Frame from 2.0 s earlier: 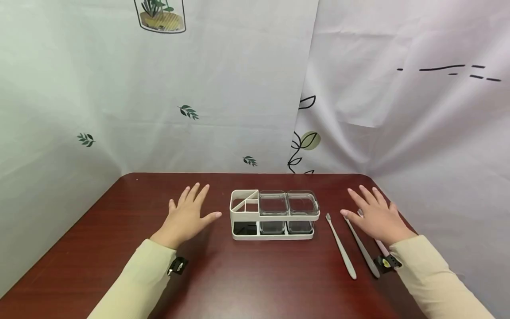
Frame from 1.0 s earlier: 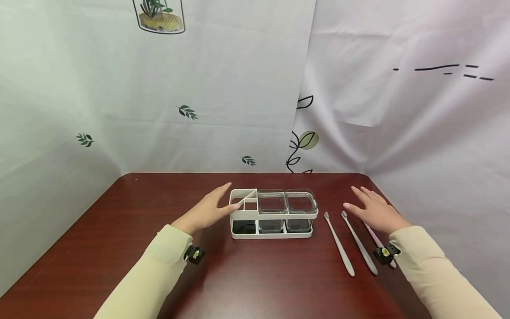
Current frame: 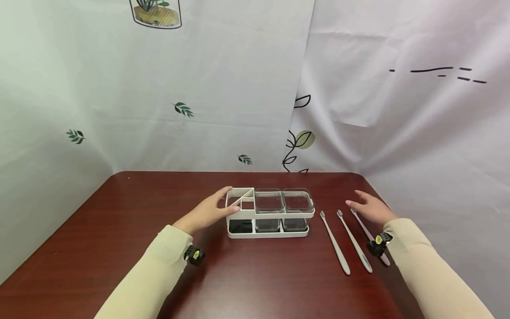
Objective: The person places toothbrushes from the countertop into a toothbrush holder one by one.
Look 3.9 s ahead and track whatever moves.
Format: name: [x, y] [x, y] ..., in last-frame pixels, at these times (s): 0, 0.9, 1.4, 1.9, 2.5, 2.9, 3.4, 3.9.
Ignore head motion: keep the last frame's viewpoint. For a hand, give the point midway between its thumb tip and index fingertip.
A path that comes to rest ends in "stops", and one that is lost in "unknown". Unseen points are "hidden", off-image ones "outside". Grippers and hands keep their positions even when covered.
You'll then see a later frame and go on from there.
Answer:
pink toothbrush: [371, 237] [371, 237] [371, 237] [371, 237] [370, 235] [370, 235] [374, 222] [369, 207]
right hand: [351, 197] [362, 207] [361, 213] [358, 218] [357, 220] [358, 220] [361, 204] [358, 184]

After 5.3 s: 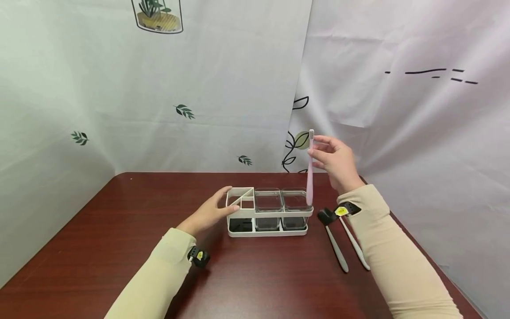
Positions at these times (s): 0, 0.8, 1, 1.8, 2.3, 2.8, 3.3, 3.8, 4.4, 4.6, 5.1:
pink toothbrush: [310, 168] [288, 161] [282, 161] [256, 173] [251, 181] [250, 190] [251, 194] stops
right hand: [308, 143] [290, 138] [285, 139] [258, 155] [249, 166] [247, 175] [248, 180] [249, 185] [249, 186] [248, 186] [250, 182]

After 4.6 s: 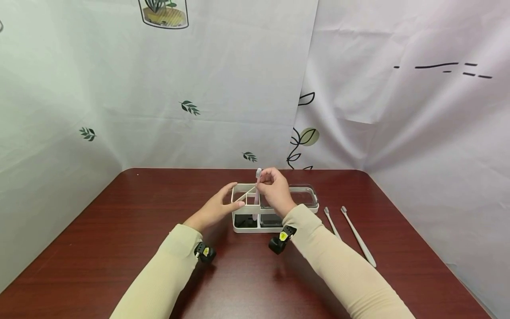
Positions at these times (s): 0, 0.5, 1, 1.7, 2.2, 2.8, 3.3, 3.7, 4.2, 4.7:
right hand: [254, 182] [255, 179] [263, 181] [284, 186] [300, 184] [319, 186] [327, 191] [333, 196] [342, 199] [345, 207]

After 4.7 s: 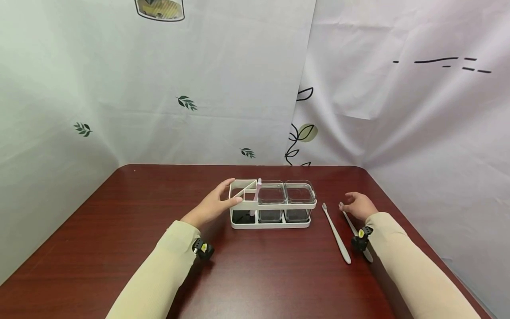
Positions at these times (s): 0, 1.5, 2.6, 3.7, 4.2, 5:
gray toothbrush: [355, 232] [357, 232] [358, 211] [342, 181] [325, 170] [297, 161]
right hand: [342, 203] [342, 215] [349, 188] [348, 154] [335, 146] [310, 141]

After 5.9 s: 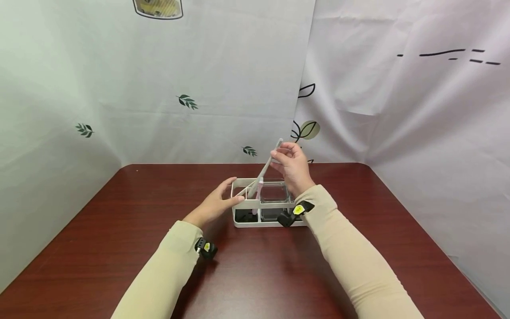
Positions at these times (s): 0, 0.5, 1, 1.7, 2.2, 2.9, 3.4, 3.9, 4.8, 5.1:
gray toothbrush: [265, 168] [259, 176] [255, 184] [254, 189] stops
right hand: [273, 148] [260, 160] [254, 168] [250, 173] [252, 174] [260, 167] [275, 165] [289, 169] [320, 176] [323, 180]

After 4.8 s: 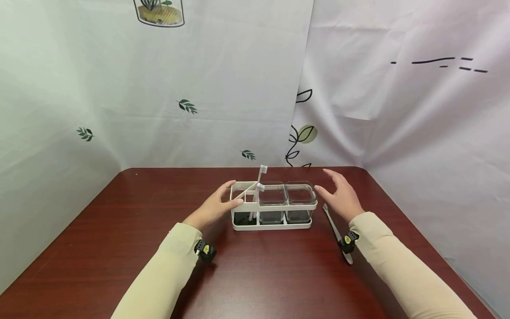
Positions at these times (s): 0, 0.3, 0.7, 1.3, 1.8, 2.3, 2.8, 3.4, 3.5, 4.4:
white toothbrush: [337, 234] [337, 234] [337, 234] [337, 234] [337, 234] [337, 234] [338, 233] [339, 234] [339, 234] [347, 223]
right hand: [318, 178] [320, 182] [324, 190] [326, 197] [326, 202] [326, 210] [323, 215] [323, 216] [322, 216] [331, 201]

